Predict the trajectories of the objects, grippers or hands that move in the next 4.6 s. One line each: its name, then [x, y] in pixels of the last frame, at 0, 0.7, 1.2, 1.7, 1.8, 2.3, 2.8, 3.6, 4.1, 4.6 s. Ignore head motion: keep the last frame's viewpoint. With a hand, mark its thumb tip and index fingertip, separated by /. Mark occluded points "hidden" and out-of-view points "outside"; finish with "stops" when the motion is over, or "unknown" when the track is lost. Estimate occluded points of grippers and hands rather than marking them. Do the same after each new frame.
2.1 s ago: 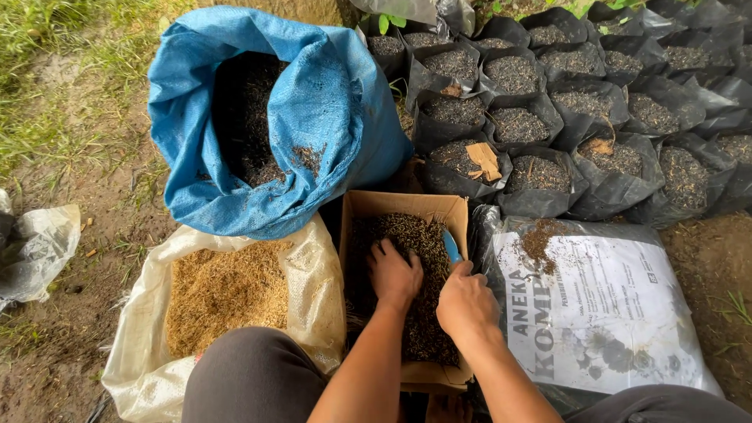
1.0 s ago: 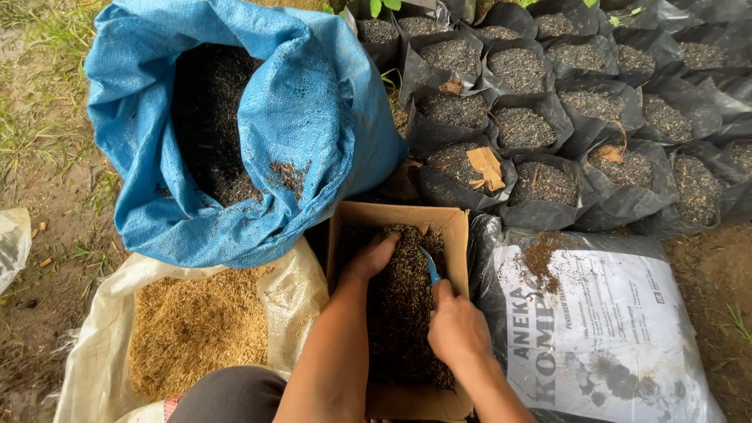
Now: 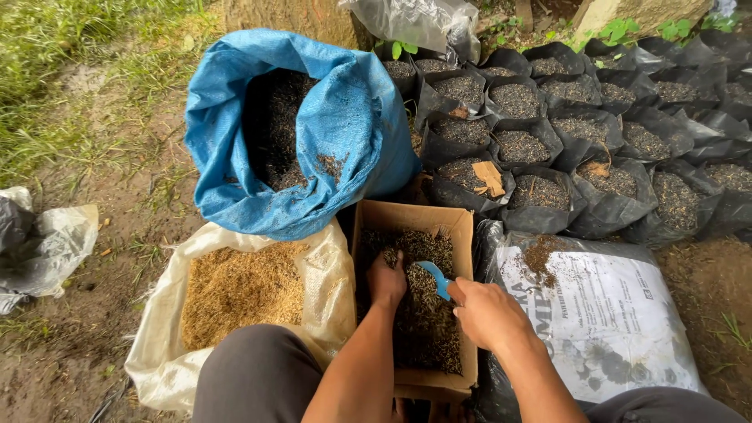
small blue garden trowel: [437, 278] [442, 312] [445, 308] [440, 291] [444, 287] [444, 295] [447, 288] [459, 298] [458, 286] [455, 272]
left hand: [401, 250]/[388, 251] [424, 308]/[391, 287] [417, 294]/[407, 298] [409, 294]/[402, 294] [413, 299]/[408, 299] [400, 288]/[399, 293] [406, 292]/[409, 291] [440, 355]/[445, 332] [429, 344]/[443, 311] [420, 297]/[425, 295]
right hand: [461, 311]/[463, 305] [479, 364]/[459, 328] [471, 345]/[465, 315] [466, 319]/[467, 304] [470, 316]/[470, 303] [470, 314]/[473, 316] [474, 309]/[475, 312] [486, 320]/[487, 331] [498, 316]/[482, 312] [477, 301]/[478, 298]

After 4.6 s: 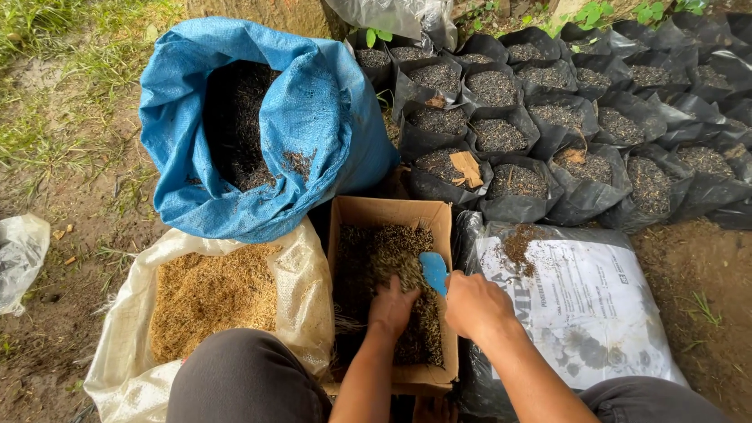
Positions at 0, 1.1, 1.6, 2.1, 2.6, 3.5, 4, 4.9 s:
small blue garden trowel: [435, 271] [429, 263] [431, 265] [414, 293] [420, 273] [439, 253] [428, 263] [422, 276]
left hand: [403, 295]/[408, 293] [391, 266]/[391, 276] [415, 320]/[369, 272] [398, 281]/[372, 276] [394, 271]/[383, 266] [388, 242]/[369, 224] [403, 236]/[381, 232] [403, 251]/[375, 245]
right hand: [457, 301]/[459, 297] [451, 297]/[450, 284] [447, 297]/[451, 283] [420, 332]/[425, 319] [431, 319]/[433, 288] [451, 287]/[457, 266] [435, 304]/[440, 278] [428, 308]/[434, 298]

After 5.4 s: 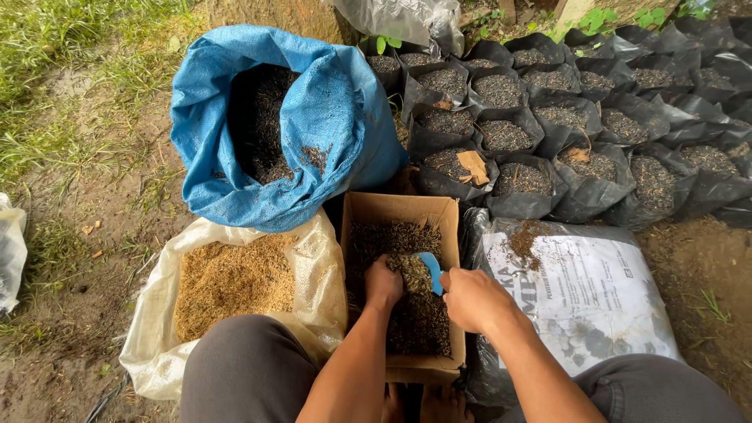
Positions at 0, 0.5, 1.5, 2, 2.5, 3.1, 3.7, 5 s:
small blue garden trowel: [432, 271] [433, 295] [448, 315] [437, 305] [438, 279] [441, 290] [444, 281] [438, 343]
left hand: [395, 270]/[396, 263] [396, 275]/[390, 266] [431, 343]/[393, 277] [396, 286]/[405, 289] [414, 273]/[406, 277] [426, 283]/[392, 272] [407, 275]/[399, 277] [409, 309]/[391, 299]
right hand: [462, 301]/[459, 279] [454, 319]/[460, 306] [483, 326]/[480, 324] [458, 320]/[459, 329] [463, 302]/[468, 302] [472, 308]/[472, 310] [468, 304]/[475, 302] [455, 321]/[454, 324]

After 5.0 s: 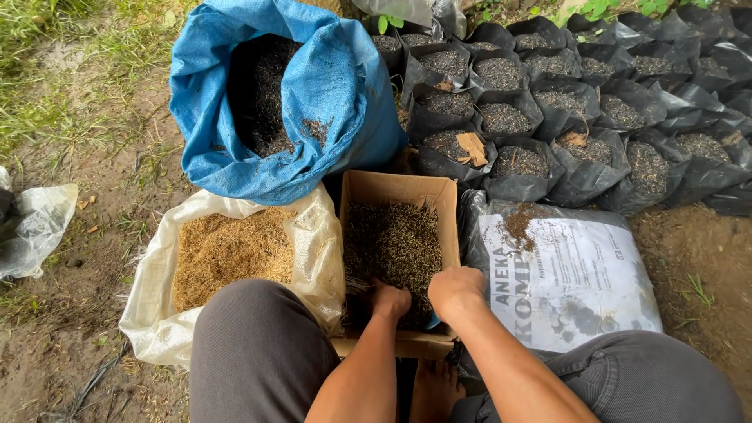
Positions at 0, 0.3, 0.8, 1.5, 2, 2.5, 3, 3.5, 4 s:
small blue garden trowel: [432, 322] [426, 300] [423, 272] [423, 305] [416, 251] [427, 237] [426, 253] [430, 243] [429, 205]
left hand: [404, 292]/[387, 283] [414, 292]/[400, 287] [392, 255]/[377, 258] [396, 267]/[387, 281] [385, 240]/[374, 251] [392, 239]/[376, 252] [398, 232]/[395, 234] [394, 225]/[397, 232] [390, 265]/[376, 215]
right hand: [449, 300]/[448, 304] [451, 293]/[451, 295] [453, 274]/[459, 282] [433, 294]/[445, 295] [436, 258]/[438, 264] [448, 247]/[445, 249] [451, 270]/[446, 271] [459, 253]/[458, 255] [451, 221]/[456, 221]

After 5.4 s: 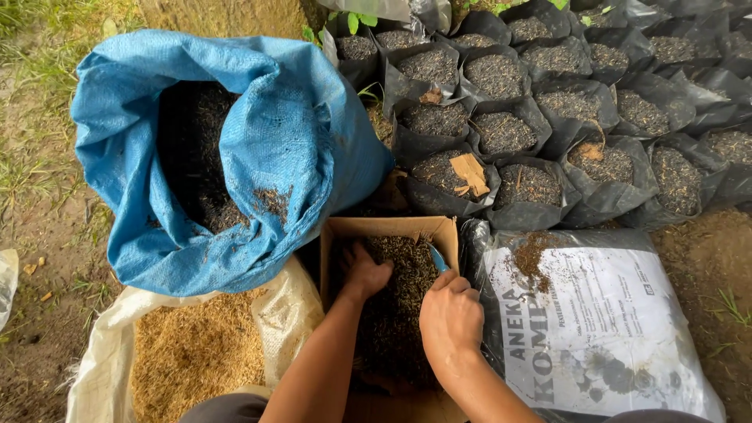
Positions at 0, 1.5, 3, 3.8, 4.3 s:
small blue garden trowel: [438, 260] [422, 316] [428, 367] [435, 364] [435, 369]
left hand: [394, 261]/[355, 238] [390, 258]/[385, 261] [386, 313]/[384, 310] [393, 313]/[393, 311] [398, 313]/[388, 310]
right hand: [452, 291]/[458, 284] [462, 338]/[450, 343] [494, 404]/[471, 400] [488, 394]/[480, 393] [482, 388]/[478, 388]

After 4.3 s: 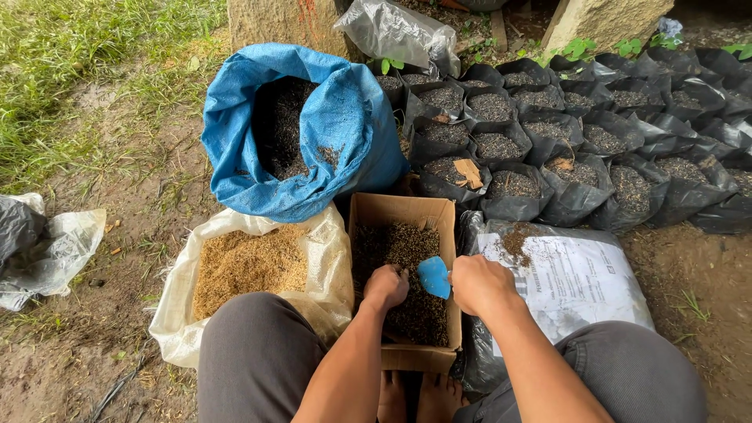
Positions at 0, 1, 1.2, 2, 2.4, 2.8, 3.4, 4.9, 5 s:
small blue garden trowel: [435, 277] [437, 274] [436, 275] [438, 269] [438, 266] [437, 268] [440, 267] [424, 309] hidden
left hand: [407, 269]/[398, 272] [404, 264]/[400, 268] [399, 265]/[389, 262] [399, 265]/[400, 279] [404, 258]/[399, 265] [415, 272]/[400, 271] [408, 269]/[400, 274] [405, 261]/[369, 273] [407, 261]/[375, 266]
right hand: [469, 288]/[466, 294] [460, 288]/[465, 293] [462, 289]/[465, 294] [469, 285]/[467, 292] [467, 284]/[465, 285] [465, 285]/[467, 287] [467, 284]/[468, 285] [437, 291]/[438, 300] [435, 286]/[436, 297]

